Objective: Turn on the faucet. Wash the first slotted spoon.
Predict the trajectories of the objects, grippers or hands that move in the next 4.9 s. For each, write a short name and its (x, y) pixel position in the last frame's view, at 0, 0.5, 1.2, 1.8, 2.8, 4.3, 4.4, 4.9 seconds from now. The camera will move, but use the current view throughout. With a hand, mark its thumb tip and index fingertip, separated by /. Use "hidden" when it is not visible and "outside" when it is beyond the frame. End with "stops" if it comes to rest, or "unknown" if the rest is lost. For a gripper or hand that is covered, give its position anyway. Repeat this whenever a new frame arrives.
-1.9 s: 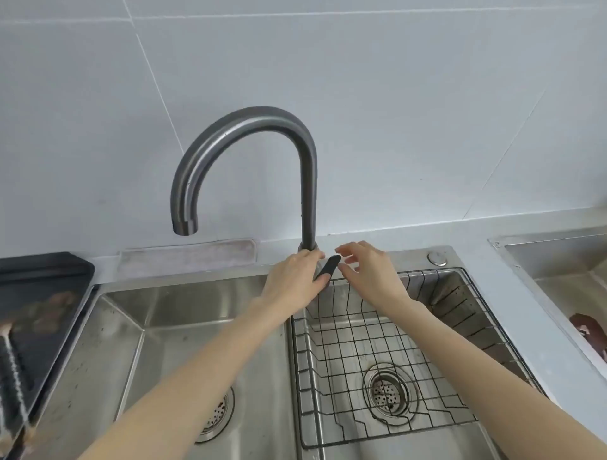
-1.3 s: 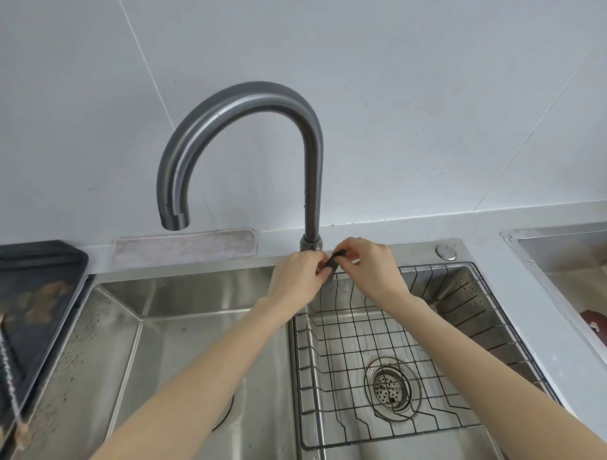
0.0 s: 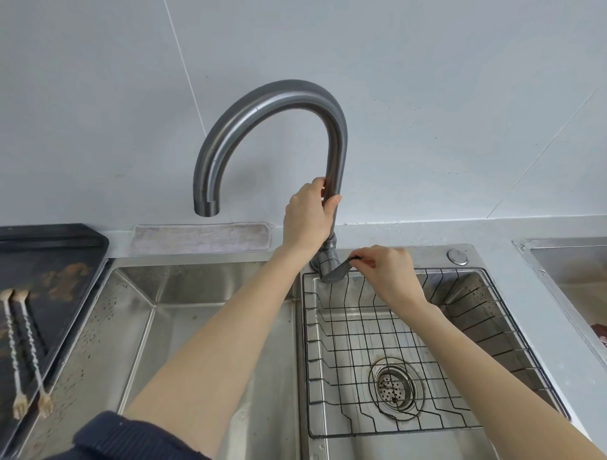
twisted metal spoon with fork end: (32, 348) (32, 348) (32, 348) (32, 348) (32, 348) (27, 329) (25, 326) (72, 336)
left hand: (337, 193)/(325, 185) (338, 194)/(325, 184) (336, 197)/(328, 183) (315, 286)/(313, 248) (70, 376)/(71, 321) (20, 346)/(39, 335) (17, 341)/(30, 333) (63, 339)/(66, 342)
right hand: (354, 260)/(348, 256) (351, 262)/(347, 259) (352, 260)/(348, 253) (328, 310)/(338, 261) (122, 398)/(150, 341) (42, 372)/(51, 372) (40, 371)/(50, 370) (79, 400)/(64, 407)

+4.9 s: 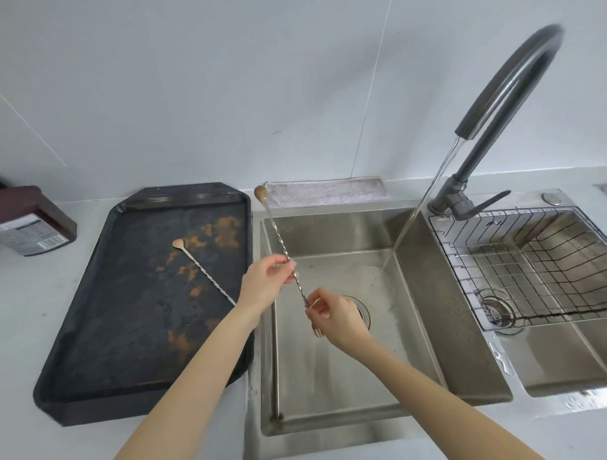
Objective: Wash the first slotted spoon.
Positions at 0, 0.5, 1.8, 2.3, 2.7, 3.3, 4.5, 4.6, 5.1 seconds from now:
twisted metal spoon with fork end: (289, 262) (387, 257) (413, 251) (418, 256) (381, 239) (363, 239) (402, 237) (404, 238) (428, 221)
left hand: (293, 261)/(297, 263) (396, 244)/(400, 246) (419, 202)/(431, 204) (415, 188)/(423, 197) (318, 203)/(333, 203) (311, 264)/(320, 265) (401, 261)/(402, 271) (419, 231)/(415, 247) (422, 204)/(421, 222)
right hand: (310, 308)/(309, 310) (394, 308)/(397, 307) (415, 299)/(417, 301) (416, 306)/(425, 308) (430, 262)/(426, 261) (415, 205)/(401, 206) (421, 189)/(407, 187) (421, 193)/(409, 190) (425, 190)/(430, 185)

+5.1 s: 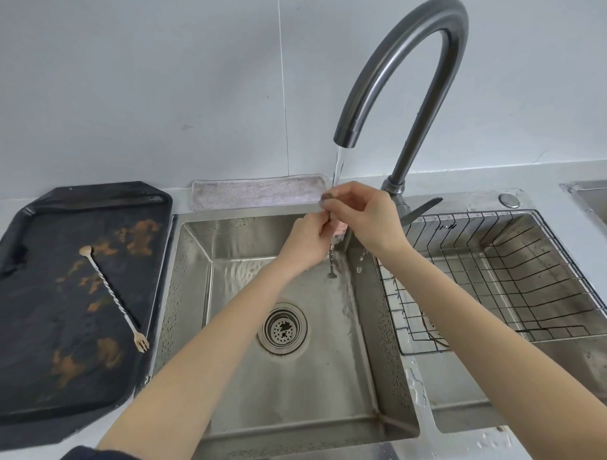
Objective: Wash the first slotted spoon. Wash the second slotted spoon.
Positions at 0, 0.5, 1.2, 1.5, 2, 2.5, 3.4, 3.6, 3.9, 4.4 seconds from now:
twisted metal spoon with fork end: (331, 237) (330, 243) (328, 240) (313, 236) (300, 277) (300, 316) (298, 324) stops
left hand: (333, 214)/(331, 235) (330, 227)/(333, 249) (341, 234)/(345, 245) (316, 234)/(324, 234) (299, 275)/(299, 266) (294, 310)/(299, 306) (290, 321)/(297, 318) (281, 318)/(284, 314) (255, 303)/(254, 290) (159, 281)/(164, 270)
right hand: (324, 202)/(324, 198) (329, 193)/(317, 178) (325, 198)/(319, 199) (333, 240)/(322, 240) (308, 296)/(306, 295) (305, 325)/(302, 324) (306, 331)/(301, 328) (301, 326)/(297, 320) (283, 320)/(283, 305) (209, 312)/(212, 294)

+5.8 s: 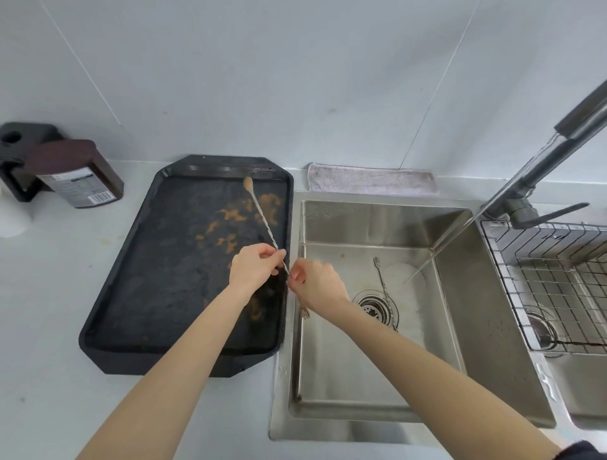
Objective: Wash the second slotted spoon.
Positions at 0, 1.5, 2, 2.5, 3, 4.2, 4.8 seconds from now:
twisted metal spoon with fork end: (276, 247) (461, 262) (466, 261) (462, 261) (470, 255) (420, 218) (446, 227)
left hand: (285, 249)/(285, 256) (489, 212)/(490, 211) (500, 208)/(502, 205) (490, 192)/(499, 202) (498, 200)/(511, 199) (369, 230)/(379, 228) (425, 243)/(414, 246)
right hand: (293, 279)/(293, 278) (453, 306)/(446, 305) (456, 303)/(441, 301) (454, 302)/(439, 302) (455, 287)/(447, 295) (484, 196)/(470, 203) (490, 182)/(480, 193)

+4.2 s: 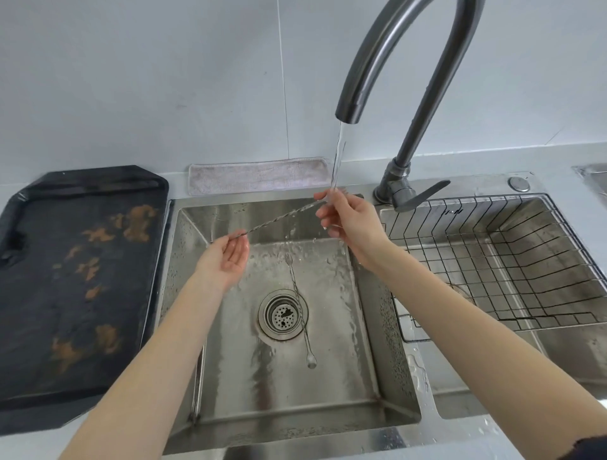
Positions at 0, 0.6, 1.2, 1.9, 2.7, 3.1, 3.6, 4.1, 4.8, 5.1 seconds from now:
twisted metal spoon with fork end: (281, 217) (305, 224) (334, 216) (335, 200) (316, 249) (319, 297) (319, 317) stops
left hand: (236, 235)/(242, 233) (294, 243)/(290, 245) (328, 204)/(331, 211) (332, 181)/(340, 187) (317, 247)/(323, 239) (316, 291)/(320, 285) (315, 308)/(323, 303) (310, 317)/(317, 311) (308, 311)/(309, 304) (302, 308)/(304, 302)
right hand: (331, 188)/(314, 199) (323, 174)/(308, 189) (324, 183)/(319, 177) (340, 189)/(333, 180) (321, 264)/(322, 265) (322, 307)/(319, 308) (327, 323)/(321, 321) (326, 321)/(320, 320) (322, 323)/(319, 316) (326, 319)/(324, 307)

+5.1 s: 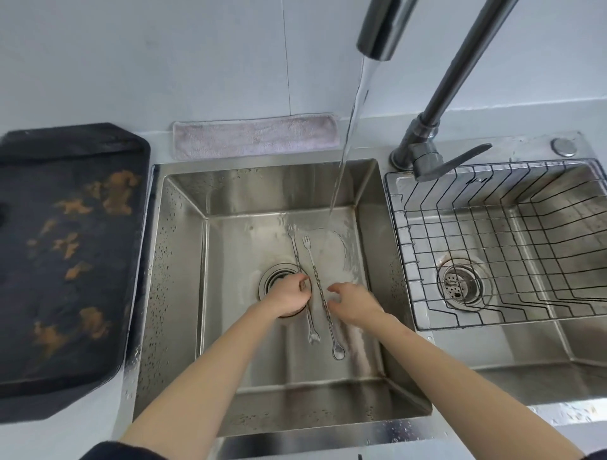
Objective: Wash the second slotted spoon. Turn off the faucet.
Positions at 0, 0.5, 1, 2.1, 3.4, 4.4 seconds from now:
left hand: (306, 287)/(307, 279) (314, 272)/(311, 249) (378, 241)/(376, 213) (486, 54)/(454, 41) (487, 57)/(465, 38) (320, 230)/(313, 218)
right hand: (331, 299)/(329, 285) (348, 278)/(342, 255) (423, 248)/(409, 226) (479, 148)/(473, 147) (480, 135)/(470, 124) (346, 236)/(343, 224)

